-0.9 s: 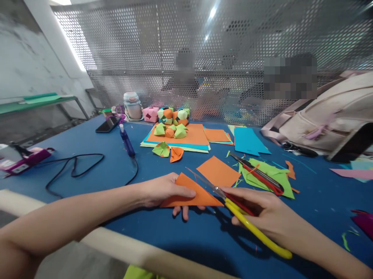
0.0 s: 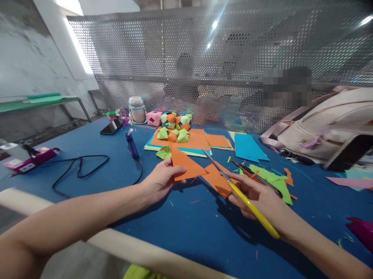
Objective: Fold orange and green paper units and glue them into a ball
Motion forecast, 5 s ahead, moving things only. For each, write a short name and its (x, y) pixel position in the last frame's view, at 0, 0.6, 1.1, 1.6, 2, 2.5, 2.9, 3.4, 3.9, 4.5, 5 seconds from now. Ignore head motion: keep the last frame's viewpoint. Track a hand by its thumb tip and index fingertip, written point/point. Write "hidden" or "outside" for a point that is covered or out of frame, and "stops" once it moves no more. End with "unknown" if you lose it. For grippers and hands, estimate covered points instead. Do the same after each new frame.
orange paper sheet with diagonal folds: (186, 166) (201, 191) (200, 213) (184, 171) (186, 177) (188, 180) (189, 181) (191, 187) (192, 190) (191, 191) (184, 169)
scissors with yellow and red handles: (236, 188) (236, 174) (225, 182) (230, 195) (224, 198) (224, 198) (223, 198) (223, 199) (223, 199) (226, 195) (233, 189)
left hand: (189, 169)/(188, 160) (197, 212)/(210, 196) (211, 207)/(200, 206) (187, 167)/(186, 161) (189, 172)/(191, 165) (190, 174)/(195, 166) (191, 176)/(194, 168) (193, 179)/(198, 172) (196, 183)/(201, 175) (197, 183)/(202, 174) (185, 164)/(187, 156)
right hand: (226, 193)/(222, 174) (221, 180)/(226, 170) (213, 190)/(215, 170) (216, 195)/(216, 179) (213, 199)/(212, 183) (214, 201)/(211, 185) (214, 203)/(211, 186) (212, 203)/(211, 186) (212, 203)/(209, 185) (214, 198)/(213, 183) (221, 193)/(217, 180)

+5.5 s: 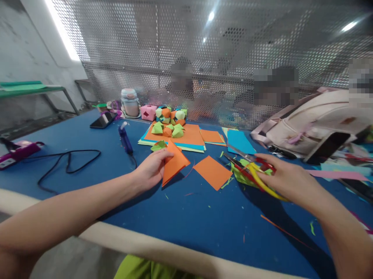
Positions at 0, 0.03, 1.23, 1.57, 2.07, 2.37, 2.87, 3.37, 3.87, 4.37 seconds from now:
orange paper sheet with diagonal folds: (174, 162) (174, 163) (165, 144) (161, 139) (159, 139) (153, 131) (166, 151) (177, 175) (178, 198) (177, 186)
scissors with yellow and red handles: (260, 169) (262, 169) (273, 181) stops
small flat orange paper rectangle: (213, 172) (213, 172) (213, 172) (213, 172) (204, 163) (251, 129) (234, 132) (229, 127) stops
left hand: (175, 156)/(179, 151) (175, 156)/(179, 151) (164, 139)/(167, 134) (159, 133)/(162, 128) (159, 133)/(161, 127) (151, 125)/(153, 119) (166, 142)/(166, 138) (179, 167)/(179, 163) (185, 175)/(179, 180) (182, 163)/(178, 169)

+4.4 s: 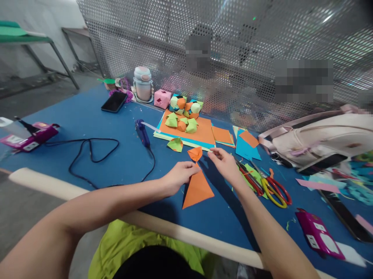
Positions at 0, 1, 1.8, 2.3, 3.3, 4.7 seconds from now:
orange paper sheet with diagonal folds: (198, 188) (199, 171) (199, 177) (201, 170) (205, 178) (200, 192)
left hand: (203, 169)/(199, 173) (199, 171)/(199, 166) (196, 170)/(202, 162) (195, 173)/(200, 163) (190, 166)/(195, 167) (197, 180)/(199, 187)
right hand: (208, 154)/(208, 152) (210, 170)/(208, 176) (210, 173)/(215, 184) (205, 173)/(205, 171) (218, 175)/(211, 173) (204, 183)/(205, 190)

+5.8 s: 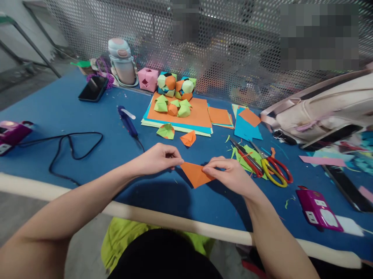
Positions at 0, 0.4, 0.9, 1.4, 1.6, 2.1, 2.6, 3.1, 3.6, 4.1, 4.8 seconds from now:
orange paper sheet with diagonal folds: (196, 174) (192, 182) (190, 163) (194, 165) (193, 165) (190, 165) (189, 164) (187, 165) (189, 170) (190, 172) (190, 173)
left hand: (183, 160)/(178, 166) (192, 169)/(191, 170) (184, 154)/(179, 160) (190, 159)/(192, 157) (188, 159)/(188, 163) (191, 163)/(194, 162) (188, 159)/(191, 156) (187, 158)/(191, 155) (189, 161)/(192, 160) (191, 162)/(192, 163) (193, 164)/(191, 166)
right hand: (205, 168)/(205, 175) (196, 172)/(197, 180) (221, 156)/(217, 156) (207, 161)/(203, 161) (204, 161)/(202, 152) (202, 159)/(205, 147) (198, 162)/(202, 147) (198, 160)/(200, 145) (199, 159)/(198, 147) (198, 159)/(202, 157) (199, 161)/(193, 162)

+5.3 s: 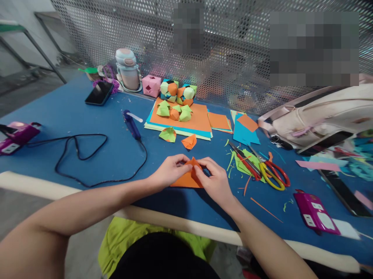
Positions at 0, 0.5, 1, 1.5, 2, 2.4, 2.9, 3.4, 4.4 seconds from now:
orange paper sheet with diagonal folds: (189, 177) (188, 179) (189, 183) (188, 185) (183, 184) (185, 182) (187, 181) stops
left hand: (194, 167)/(191, 168) (189, 169)/(188, 172) (186, 174)/(189, 173) (187, 173)/(191, 175) (185, 176)/(187, 172) (185, 173)/(188, 171) (186, 171)/(190, 166) (188, 173)/(190, 168) (184, 163)/(186, 165)
right hand: (197, 166)/(193, 167) (193, 170)/(193, 171) (197, 174)/(188, 175) (199, 177)/(188, 178) (194, 180)/(185, 178) (192, 177)/(186, 169) (194, 171)/(191, 177) (192, 172)/(189, 178) (195, 172)/(194, 178)

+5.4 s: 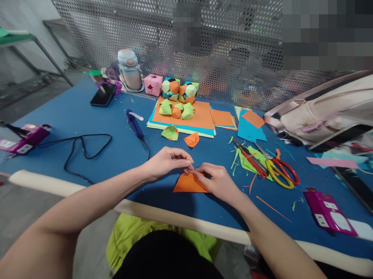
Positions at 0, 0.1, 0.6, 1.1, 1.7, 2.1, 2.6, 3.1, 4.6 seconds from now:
orange paper sheet with diagonal folds: (189, 183) (189, 184) (188, 185) (190, 183) (196, 176) (195, 179) (197, 180) (197, 184) (202, 169)
left hand: (194, 163)/(192, 164) (193, 161)/(194, 163) (200, 165)/(197, 166) (253, 155)/(267, 154) (198, 158)/(196, 158) (196, 169)/(197, 172) (198, 173)/(197, 175) (196, 177)/(195, 178) (195, 164)/(195, 164)
right hand: (196, 172)/(194, 178) (196, 173)/(195, 179) (194, 173)/(192, 178) (197, 172)/(194, 177) (200, 168)/(198, 172) (201, 169)/(200, 174) (203, 174)/(199, 176) (203, 174)/(200, 179) (207, 161)/(209, 161)

